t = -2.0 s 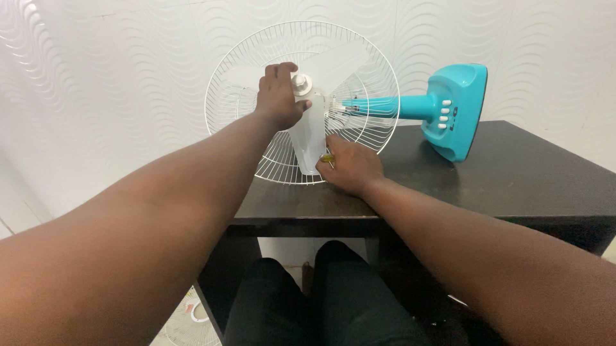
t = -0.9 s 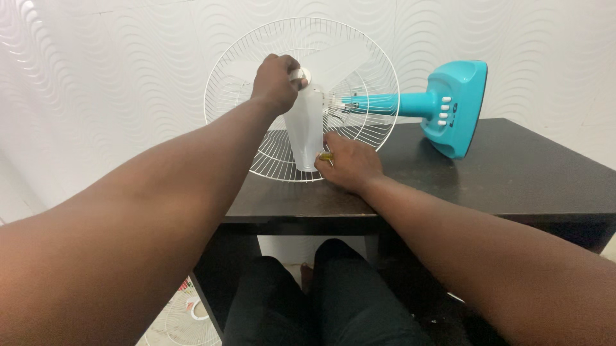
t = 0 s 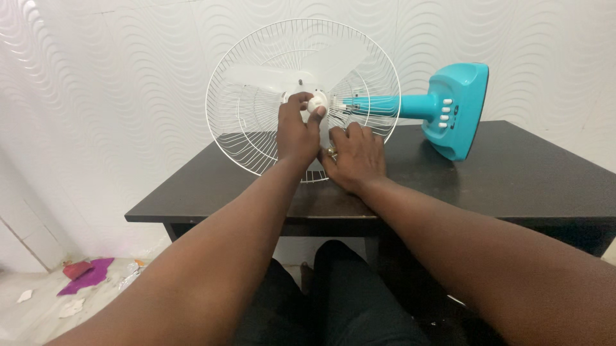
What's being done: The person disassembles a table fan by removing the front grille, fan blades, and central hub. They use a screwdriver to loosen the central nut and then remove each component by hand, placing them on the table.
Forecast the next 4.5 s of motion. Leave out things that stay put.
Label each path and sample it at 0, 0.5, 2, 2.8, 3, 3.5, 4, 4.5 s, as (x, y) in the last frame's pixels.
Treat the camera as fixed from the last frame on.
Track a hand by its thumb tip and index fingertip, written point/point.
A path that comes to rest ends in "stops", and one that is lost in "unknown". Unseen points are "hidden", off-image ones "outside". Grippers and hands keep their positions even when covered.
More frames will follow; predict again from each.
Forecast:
white round blade cap: (317, 103) (302, 117) (325, 121) (386, 143) (387, 144) (383, 143) (422, 147) (465, 155)
yellow screwdriver: (331, 153) (326, 158) (339, 171) stops
left hand: (323, 109)/(310, 99) (307, 118)/(292, 111) (330, 128)/(315, 115) (389, 147)/(376, 134) (390, 148)/(377, 136) (389, 147)/(374, 137) (425, 154)/(412, 139) (470, 167)/(452, 157)
right hand: (322, 155)/(334, 142) (318, 168)/(330, 154) (348, 147)/(352, 142) (433, 142)/(457, 136) (422, 142)/(446, 137) (424, 138)/(466, 125) (439, 145)/(433, 150) (471, 154)/(470, 152)

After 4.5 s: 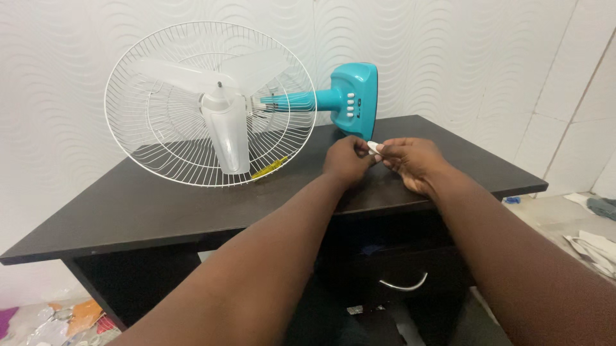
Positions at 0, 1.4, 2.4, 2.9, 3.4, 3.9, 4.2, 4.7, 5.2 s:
white round blade cap: (374, 149) (455, 150) (444, 152) stops
left hand: (381, 159)/(365, 151) (426, 169)/(416, 162) (272, 138)/(273, 122) (204, 137)/(189, 131) (214, 139)/(216, 146) (216, 140)/(215, 144) (217, 138)/(220, 144) (193, 104)/(205, 116) (199, 87)/(216, 97)
right hand: (379, 147)/(379, 146) (459, 149)/(466, 149) (343, 152)/(348, 144) (250, 163)/(256, 161) (236, 163)/(245, 163) (237, 160)/(242, 163) (243, 158)/(248, 159) (251, 159)/(256, 132) (246, 160)/(268, 122)

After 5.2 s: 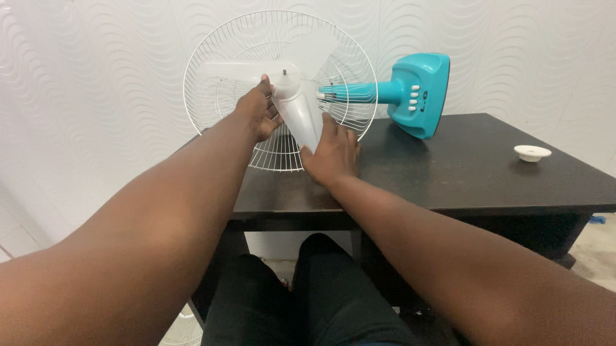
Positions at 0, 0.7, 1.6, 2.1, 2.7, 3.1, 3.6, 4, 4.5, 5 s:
left hand: (264, 77)/(278, 87) (232, 66)/(242, 81) (208, 99)/(222, 101) (213, 102)/(223, 99) (214, 108)/(228, 109) (217, 109)/(231, 112) (216, 111)/(234, 121) (230, 92)/(228, 105) (256, 117)/(236, 84) (246, 84)/(235, 96)
right hand: (304, 150)/(328, 113) (319, 143)/(336, 105) (327, 115)/(320, 123) (334, 117)/(325, 116) (331, 120)/(322, 123) (329, 121)/(321, 131) (322, 122)/(319, 127) (320, 109)/(342, 76) (319, 123)/(334, 87) (324, 95)/(328, 101)

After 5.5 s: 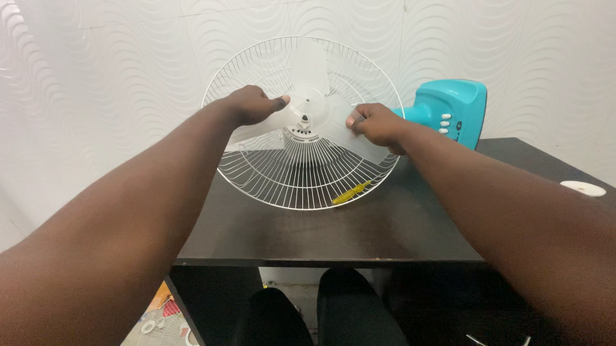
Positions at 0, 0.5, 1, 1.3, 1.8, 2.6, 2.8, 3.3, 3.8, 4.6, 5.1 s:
white round blade cap: (583, 188) (583, 188) (583, 188) (583, 188) (583, 188) hidden hidden hidden hidden (586, 163) (562, 173)
translucent three-blade fan propeller: (308, 104) (312, 104) (315, 97) (332, 78) (409, 95) (503, 130) (534, 154) (539, 178) (537, 185) (548, 185) (543, 181)
left hand: (285, 101)/(261, 104) (310, 106)/(275, 107) (308, 95)/(273, 96) (324, 74)/(290, 76) (396, 92)/(363, 96) (485, 133)/(448, 137) (509, 165)/(466, 151) (498, 208)/(462, 178) (499, 205)/(460, 183) (519, 205)/(472, 190) (500, 204)/(481, 185)
right hand: (347, 125)/(346, 128) (348, 122)/(366, 137) (352, 111)/(368, 131) (374, 97)/(390, 120) (463, 109)/(475, 143) (552, 128)/(551, 152) (590, 148)/(589, 179) (594, 170)/(599, 190) (584, 179)/outside (597, 160)/(584, 157) (554, 182)/(550, 170)

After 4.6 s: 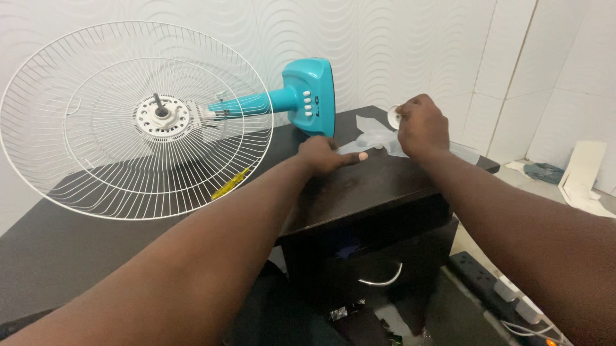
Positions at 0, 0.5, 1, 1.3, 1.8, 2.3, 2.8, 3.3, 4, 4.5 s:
white round blade cap: (396, 117) (383, 128) (380, 130) stops
left hand: (364, 160)/(334, 156) (352, 163)/(339, 150) (348, 163)/(341, 151) (347, 162)/(346, 155) (350, 160)/(343, 152) (340, 142)/(332, 146) (261, 103)/(256, 107) (157, 115)/(141, 111) (144, 128)/(137, 107) (145, 128)/(127, 106)
right hand: (405, 114)/(398, 113) (384, 136)/(379, 127) (388, 130)/(390, 114) (387, 128)/(387, 113) (378, 131)/(389, 115) (382, 125)/(392, 111) (310, 105)/(315, 98) (210, 126)/(213, 115) (173, 131)/(173, 108) (147, 133)/(174, 107)

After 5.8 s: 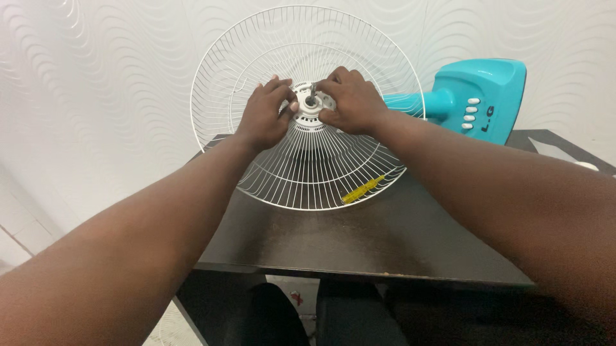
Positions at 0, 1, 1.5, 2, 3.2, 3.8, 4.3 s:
left hand: (296, 108)/(292, 103) (300, 114)/(298, 91) (305, 115)/(296, 100) (308, 120)/(305, 88) (311, 124)/(309, 87) (308, 124)/(302, 97) (309, 122)/(298, 106)

